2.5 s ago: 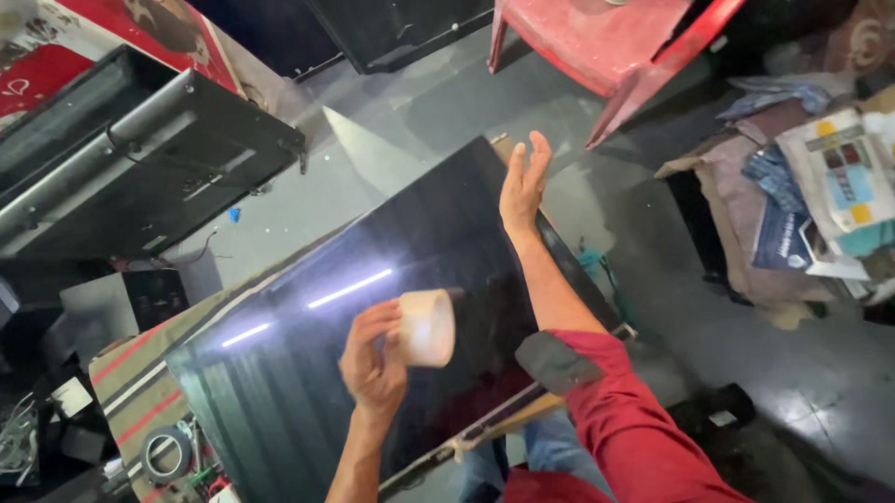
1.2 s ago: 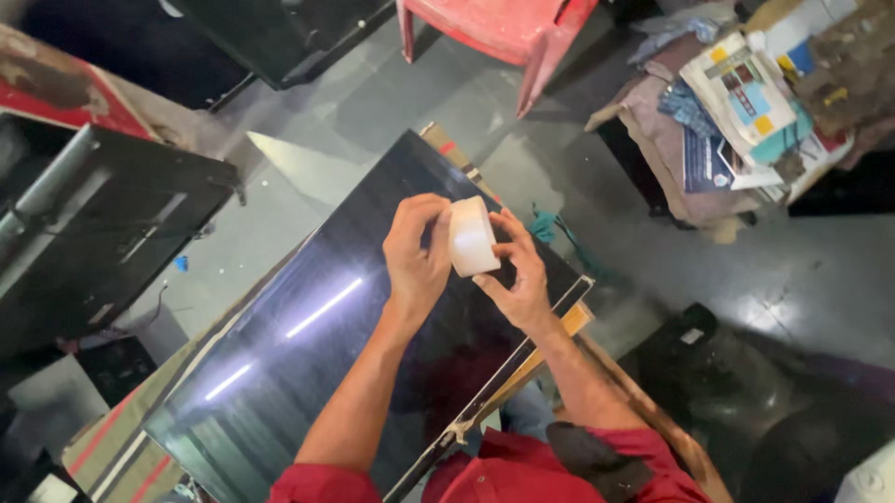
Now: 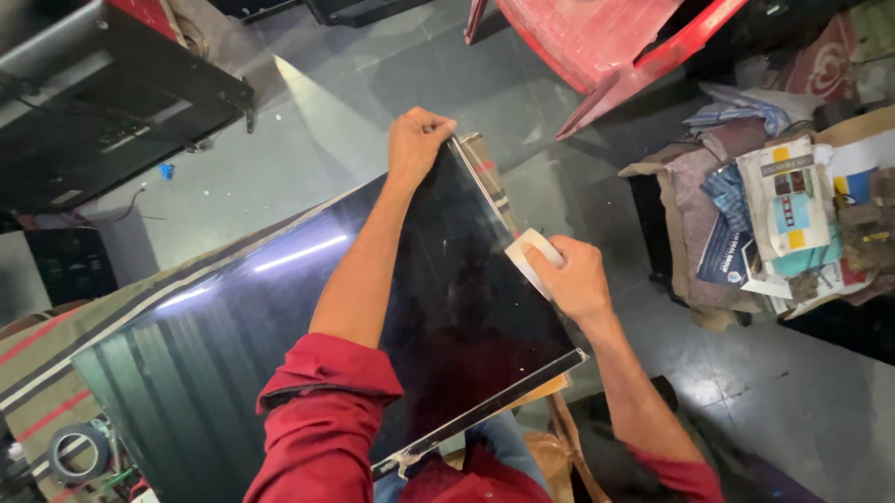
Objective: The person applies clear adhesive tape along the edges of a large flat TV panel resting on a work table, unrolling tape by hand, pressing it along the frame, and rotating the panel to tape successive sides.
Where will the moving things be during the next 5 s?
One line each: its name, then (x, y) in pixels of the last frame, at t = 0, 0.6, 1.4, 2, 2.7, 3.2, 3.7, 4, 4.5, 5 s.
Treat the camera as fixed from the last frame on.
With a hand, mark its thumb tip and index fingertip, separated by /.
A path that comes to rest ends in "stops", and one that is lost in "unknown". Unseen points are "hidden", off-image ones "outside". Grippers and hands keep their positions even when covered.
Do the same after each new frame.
roll of clear adhesive tape: (534, 261) (540, 265) (536, 266) (534, 265) (533, 264) (536, 270) (591, 363) (594, 390) (595, 381) (602, 368)
left hand: (451, 124)/(446, 119) (455, 133)/(452, 127) (453, 135)/(450, 131) (450, 134)/(439, 124) (459, 147)/(438, 148) (456, 144)/(438, 148) (452, 139)/(432, 141) (449, 136)/(429, 140) (453, 137)/(435, 140) (463, 140)/(446, 143)
right hand: (527, 248)/(542, 263) (535, 254)/(544, 266) (529, 254)/(538, 268) (527, 252)/(538, 268) (527, 251)/(536, 265) (533, 265)/(537, 282) (582, 356)/(599, 377) (589, 387)/(599, 402) (586, 377)/(607, 396) (594, 363)/(609, 378)

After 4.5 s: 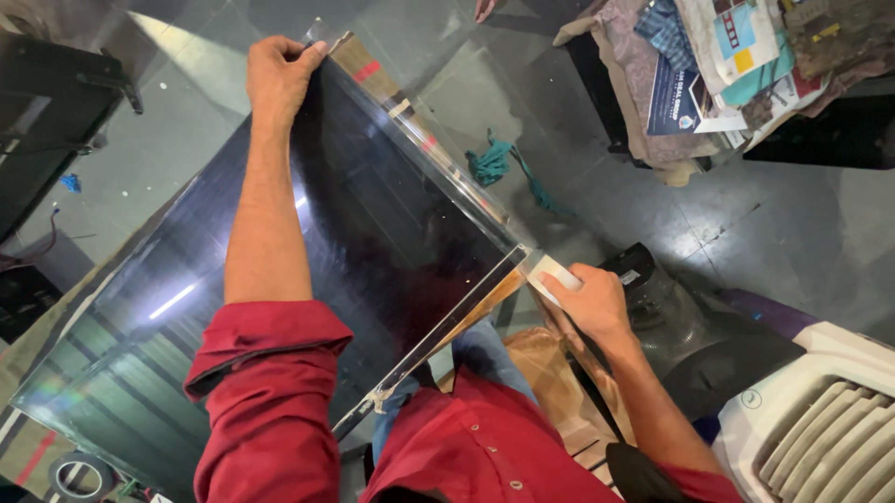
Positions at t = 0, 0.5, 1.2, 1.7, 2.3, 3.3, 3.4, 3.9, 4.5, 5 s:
roll of clear adhesive tape: (554, 278) (560, 262) (559, 260) (555, 258) (554, 251) (551, 251) (551, 253) (555, 258) (565, 262) (569, 265)
left hand: (322, 46)/(306, 57) (338, 47)/(321, 57) (339, 46)/(323, 57) (333, 41)/(317, 55) (333, 36)/(316, 49) (374, 77)/(312, 39) (384, 87)/(322, 47) (438, 141)/(387, 101) (508, 204)/(464, 158) (547, 246)/(512, 196)
right hand: (543, 277)/(570, 289) (549, 260)/(569, 271) (550, 257)/(566, 263) (544, 255)/(561, 263) (544, 249)/(559, 254) (540, 248)/(563, 261) (541, 249)/(563, 263) (545, 254)/(565, 265) (556, 259)/(574, 268) (560, 263)/(578, 270)

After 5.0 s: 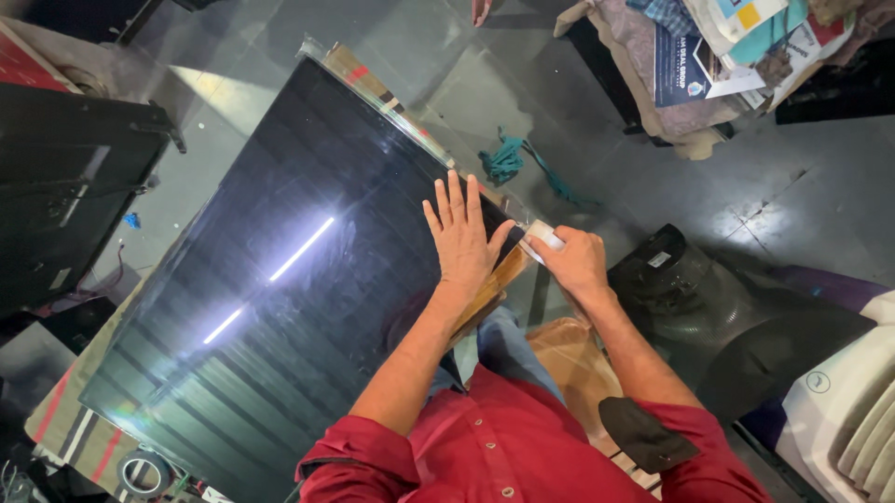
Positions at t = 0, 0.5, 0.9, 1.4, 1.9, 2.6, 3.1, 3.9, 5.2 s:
roll of clear adhesive tape: (541, 240) (542, 237) (529, 220) (514, 214) (500, 210) (494, 205) (495, 203) (494, 195) hidden
left hand: (512, 222)/(468, 175) (517, 223)/(471, 170) (507, 220)/(440, 153) (438, 170)/(353, 105) (359, 109)/(246, 52) (292, 57)/(222, 28) (271, 34)/(269, 52) (255, 26)/(265, 15) (259, 5)/(260, 20)
right hand: (530, 239)/(552, 245) (533, 246)/(550, 239) (541, 238)/(549, 204) (499, 227)/(522, 180) (482, 221)/(502, 174) (477, 213)/(495, 169) (478, 210)/(496, 166) (480, 201)/(497, 154) (232, 6)/(241, 15)

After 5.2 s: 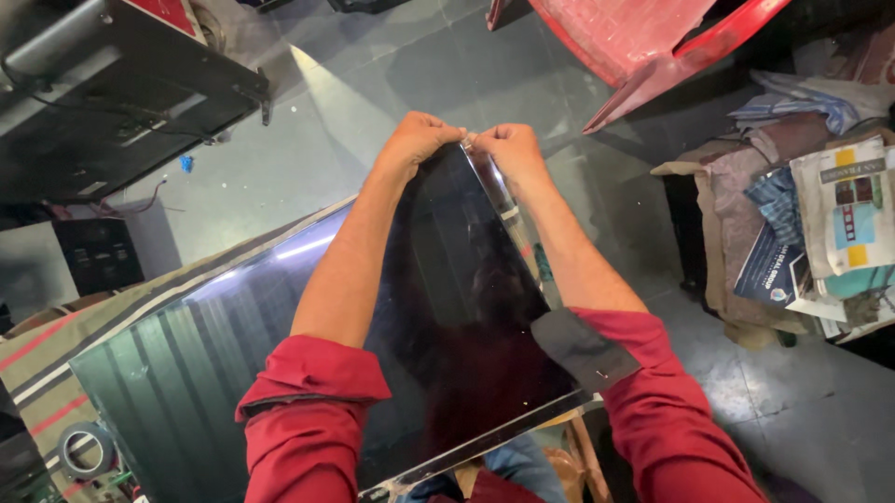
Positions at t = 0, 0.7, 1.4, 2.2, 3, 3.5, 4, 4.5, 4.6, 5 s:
small razor blade in white wrapper: hidden hidden hidden hidden (108, 445) (108, 445) (108, 445) (94, 447) (98, 464) outside
left hand: (476, 126)/(468, 136) (492, 129)/(479, 140) (477, 133)/(457, 133) (463, 180)/(453, 180) outside outside outside outside outside outside
right hand: (458, 125)/(460, 133) (468, 125)/(464, 138) (545, 239)/(543, 239) (644, 408)/(641, 399) outside outside (87, 466)/(90, 449) (80, 453)/(77, 442) (56, 464)/(59, 451) outside

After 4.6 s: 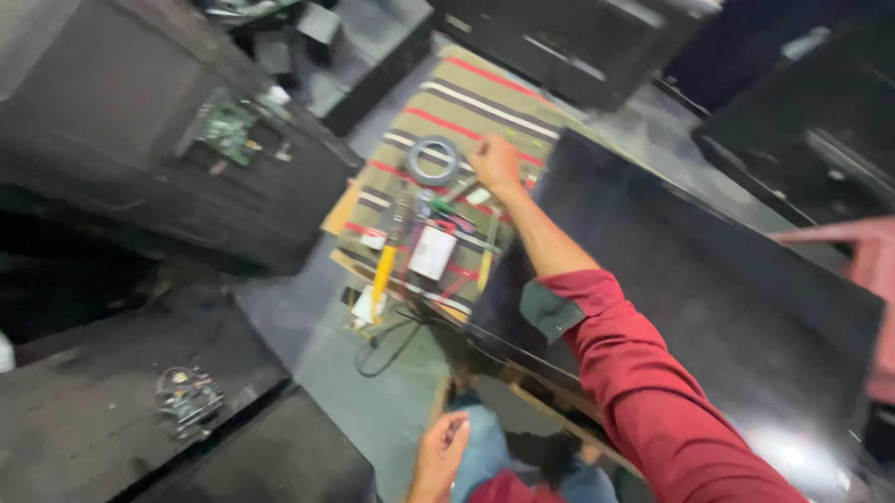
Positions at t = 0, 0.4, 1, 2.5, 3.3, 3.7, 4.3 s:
small razor blade in white wrapper: (507, 183) (688, 269) outside outside outside outside outside
left hand: (472, 424)/(472, 411) (592, 500)/(594, 486) outside/(786, 500) outside outside stops
right hand: (466, 147)/(475, 143) (696, 261)/(701, 256) outside outside outside outside outside

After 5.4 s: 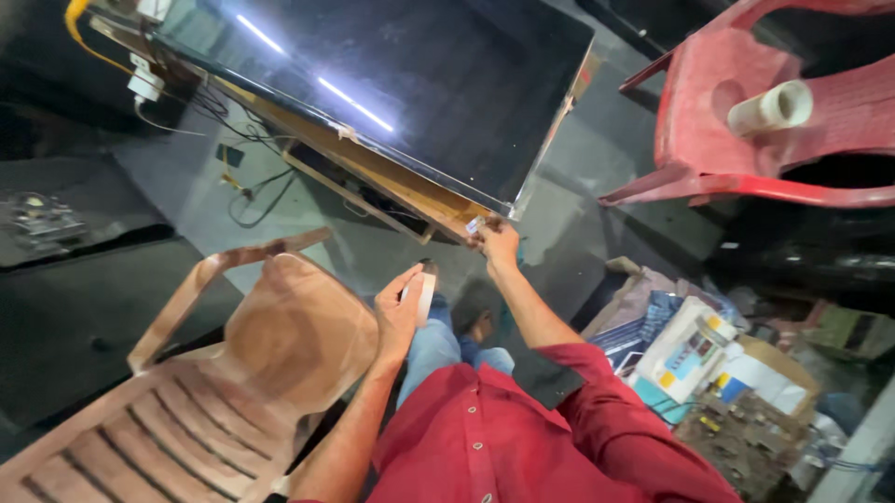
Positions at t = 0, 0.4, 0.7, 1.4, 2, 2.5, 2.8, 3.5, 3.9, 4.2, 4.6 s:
roll of clear adhesive tape: (421, 293) (387, 195) (397, 128) (397, 120) stops
large black flat TV panel: (399, 77) (399, 77) (399, 77) (399, 77) (490, 5) outside outside outside outside outside outside
small razor blade in white wrapper: (474, 226) (456, 218) (452, 219) hidden hidden hidden hidden hidden hidden hidden hidden
left hand: (419, 279)/(419, 267) (413, 204)/(410, 177) (427, 150)/(428, 121) (529, 63)/(526, 31) (578, 47)/(559, 26) (576, 39)/(568, 25) (574, 38)/(573, 32) (585, 31)/(585, 33) (603, 32)/(593, 40) (594, 39)/(573, 42) (595, 39)/(569, 39)
right hand: (477, 214)/(479, 211) (468, 207)/(473, 211) (511, 214)/(499, 222) (506, 211)/(495, 215) (489, 208)/(484, 209) (487, 208)/(483, 208) (488, 212)/(484, 208) (571, 98)/(567, 104) (578, 29)/(573, 41) (579, 26)/(571, 43) (531, 108)/(532, 115)

